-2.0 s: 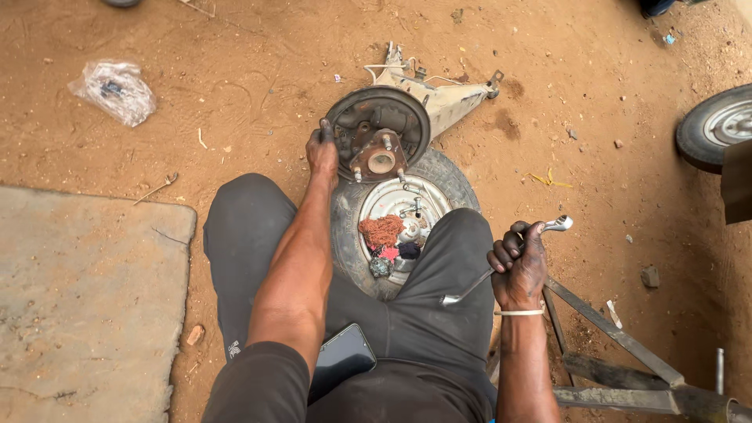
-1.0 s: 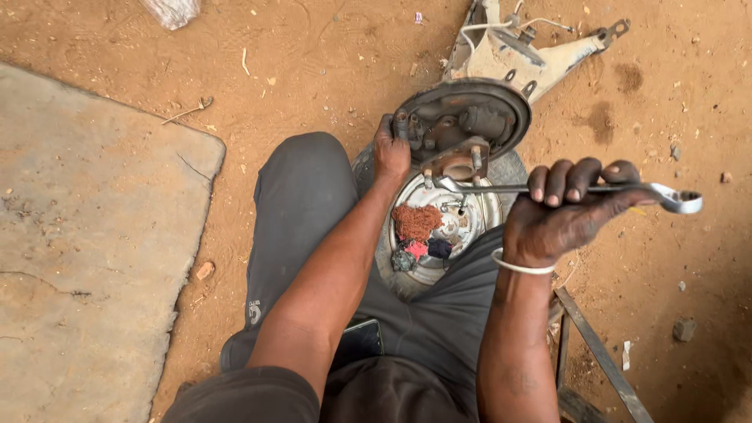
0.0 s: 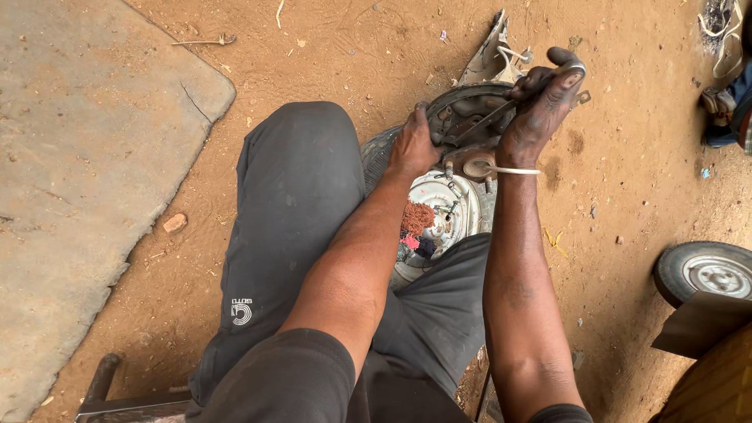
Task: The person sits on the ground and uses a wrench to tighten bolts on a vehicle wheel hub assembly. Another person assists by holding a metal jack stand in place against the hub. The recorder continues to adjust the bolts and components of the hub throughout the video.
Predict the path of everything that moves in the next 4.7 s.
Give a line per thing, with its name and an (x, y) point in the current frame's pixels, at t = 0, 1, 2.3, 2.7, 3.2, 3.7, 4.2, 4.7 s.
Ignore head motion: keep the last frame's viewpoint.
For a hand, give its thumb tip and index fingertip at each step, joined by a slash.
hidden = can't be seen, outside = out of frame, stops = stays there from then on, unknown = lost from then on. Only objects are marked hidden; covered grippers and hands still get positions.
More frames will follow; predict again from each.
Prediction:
silver ring wrench: (512, 103) (459, 75) (500, 94) (496, 84) (430, 95) (418, 89) (538, 96) (391, 99)
wheel hub assembly with brake plate and beige arm: (484, 108) (509, 98) (487, 94) (491, 96) (501, 113) (505, 100) (499, 92) (498, 92)
left hand: (437, 151)/(418, 101) (450, 142)/(428, 103) (440, 141)/(421, 102) (450, 153)/(430, 111) (450, 151)/(432, 109) stops
right hand: (573, 77)/(548, 60) (469, 41)/(450, 58) (564, 43)/(517, 43) (534, 58)/(494, 55) (429, 52)/(423, 64) (418, 52)/(416, 70) (633, 69)/(574, 71) (400, 58)/(398, 71)

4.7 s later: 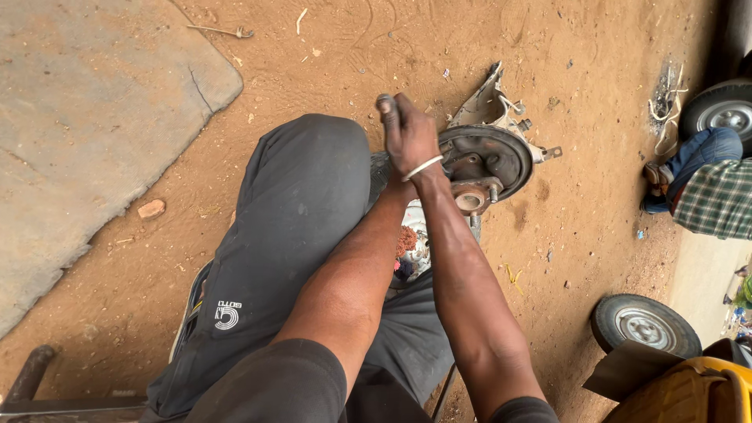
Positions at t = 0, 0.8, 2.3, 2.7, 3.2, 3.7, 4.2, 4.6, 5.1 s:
silver ring wrench: (399, 135) (515, 151) (422, 123) (418, 159) (416, 147) (455, 119) (415, 165) (469, 111) (460, 100)
left hand: (434, 188)/(425, 144) (427, 189)/(420, 140) (440, 208)/(429, 203) (420, 226)/(417, 220) (459, 174)/(453, 156) (466, 172)/(461, 156) (447, 183)/(436, 170) (458, 178)/(461, 158) (450, 167)/(459, 148)
right hand: (415, 102)/(408, 111) (587, 140)/(539, 139) (402, 92)/(402, 101) (358, 156)/(367, 141) (556, 300)/(542, 291) (524, 309)/(517, 305) (525, 313)/(514, 310) (519, 309)/(509, 307) (514, 304)/(503, 304)

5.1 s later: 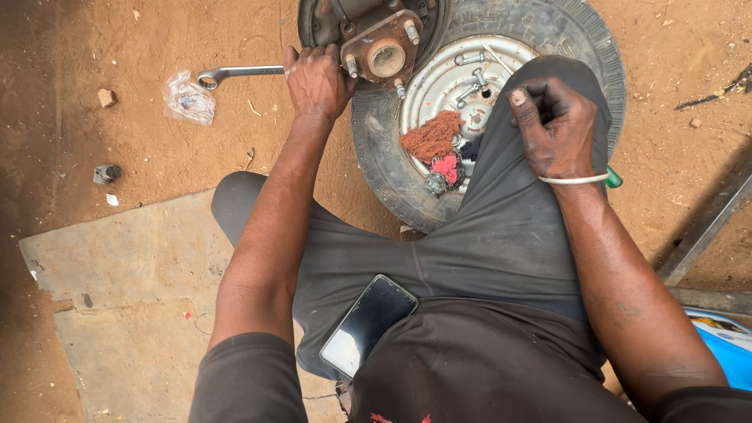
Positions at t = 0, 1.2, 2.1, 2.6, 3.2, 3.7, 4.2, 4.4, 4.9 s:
silver ring wrench: (273, 71) (294, 105) (343, 141) (266, 95) (252, 73) (319, 139) (256, 73) (350, 144) (262, 82)
left hand: (354, 80)/(334, 64) (359, 86)/(338, 75) (361, 92)/(344, 100) (343, 88)/(321, 85) (336, 77)/(315, 70) (356, 103)/(336, 110) (344, 84)/(317, 73) (361, 93)/(350, 106) (357, 91)/(318, 65)

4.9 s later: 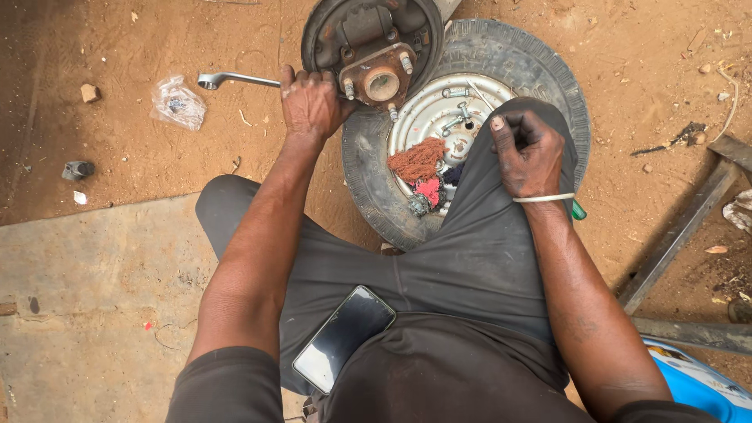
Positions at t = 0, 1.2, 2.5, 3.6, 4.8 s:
silver ring wrench: (270, 83) (341, 147) (234, 111) (278, 113) (326, 109)
left hand: (360, 101)/(327, 73) (361, 106)/(345, 115) (319, 115)/(300, 116) (350, 117)/(334, 121) (370, 99)/(366, 116)
right hand: (493, 115)/(498, 122) (494, 116)/(498, 122) (460, 125)/(466, 129) (480, 127)/(481, 133) (471, 137)/(483, 135)

